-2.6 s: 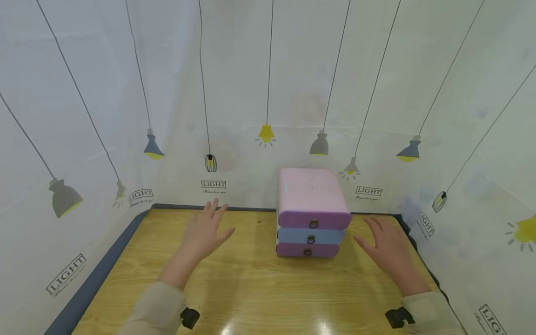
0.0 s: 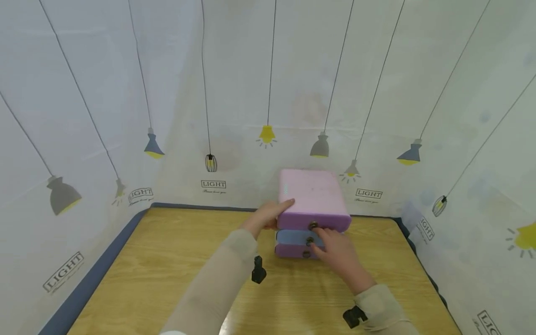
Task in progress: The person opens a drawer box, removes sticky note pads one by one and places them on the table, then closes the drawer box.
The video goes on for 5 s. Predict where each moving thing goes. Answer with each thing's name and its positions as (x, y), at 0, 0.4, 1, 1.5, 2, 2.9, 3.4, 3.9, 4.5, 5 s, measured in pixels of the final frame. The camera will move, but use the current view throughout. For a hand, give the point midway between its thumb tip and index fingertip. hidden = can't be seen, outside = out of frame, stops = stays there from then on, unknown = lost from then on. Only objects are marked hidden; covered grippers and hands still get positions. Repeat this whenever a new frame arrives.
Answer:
purple drawer: (313, 221) (314, 222) (314, 225) (315, 230) (316, 236) (317, 247) (318, 252) (319, 256) stops
right hand: (310, 234) (310, 234) (311, 236) (312, 244) (314, 249) (317, 263) (318, 269) (317, 273) stops

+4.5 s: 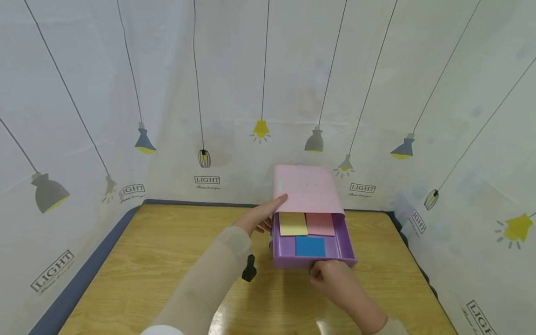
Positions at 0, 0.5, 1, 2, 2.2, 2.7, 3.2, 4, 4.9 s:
blue sticky note pad: (310, 247) (310, 247) (310, 247) (310, 247) (310, 247) (306, 246) (306, 245) (301, 238) (349, 209)
right hand: (311, 271) (311, 271) (314, 273) (322, 243) (321, 242) (321, 247) (320, 242) (324, 230) (369, 206)

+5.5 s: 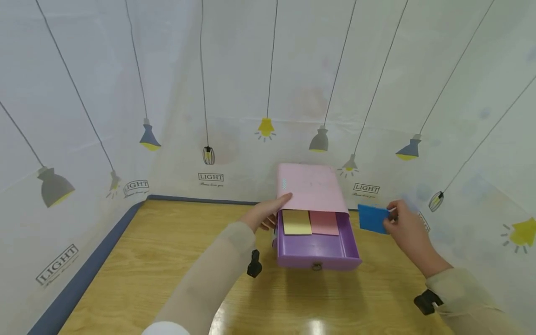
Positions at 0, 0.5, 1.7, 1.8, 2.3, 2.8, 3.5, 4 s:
blue sticky note pad: (374, 219) (371, 225) (364, 243) (364, 244) (363, 246) (360, 239) (358, 239) (366, 234)
right hand: (382, 211) (376, 218) (368, 242) (369, 243) (367, 251) (360, 245) (355, 234) (356, 220)

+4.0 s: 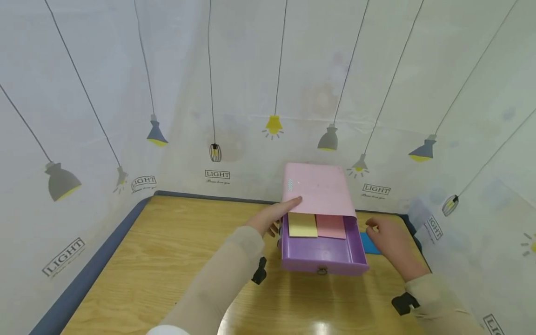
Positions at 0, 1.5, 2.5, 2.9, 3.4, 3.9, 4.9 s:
yellow sticky note pad: (302, 225) (302, 227) (303, 235) (304, 239) (308, 244) (312, 242) (359, 224)
right hand: (364, 223) (308, 227) (313, 236) (313, 240) (321, 236) (321, 232) (363, 216)

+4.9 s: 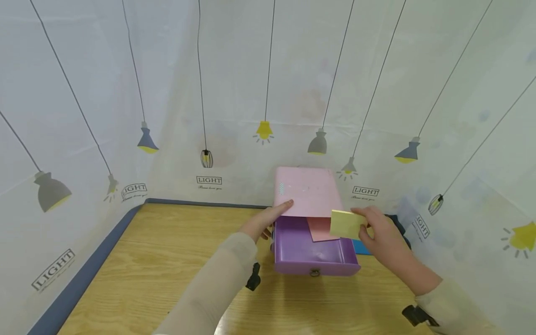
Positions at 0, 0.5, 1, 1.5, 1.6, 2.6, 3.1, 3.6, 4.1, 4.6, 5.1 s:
yellow sticky note pad: (348, 224) (370, 222) (381, 227) (380, 239) (382, 240) (385, 246) stops
right hand: (352, 216) (374, 217) (383, 225) (384, 235) (386, 236) (392, 244) (394, 243) (387, 247) (375, 249) (375, 249) (372, 236)

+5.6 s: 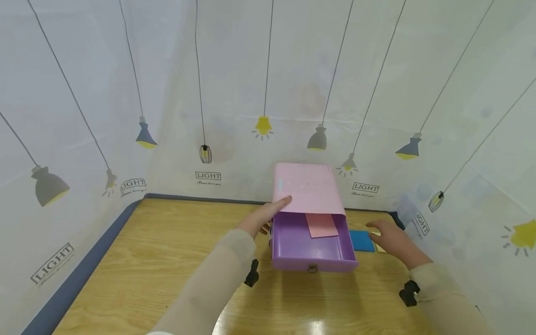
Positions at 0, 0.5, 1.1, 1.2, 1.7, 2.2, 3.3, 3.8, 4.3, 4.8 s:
pink sticky note pad: (321, 225) (321, 225) (321, 225) (318, 225) (318, 229) (319, 234) (322, 238) (330, 237) (337, 224) (353, 220)
right hand: (362, 228) (348, 225) (325, 234) (323, 234) (322, 236) (322, 237) (321, 234) (327, 234) (335, 221) (354, 214)

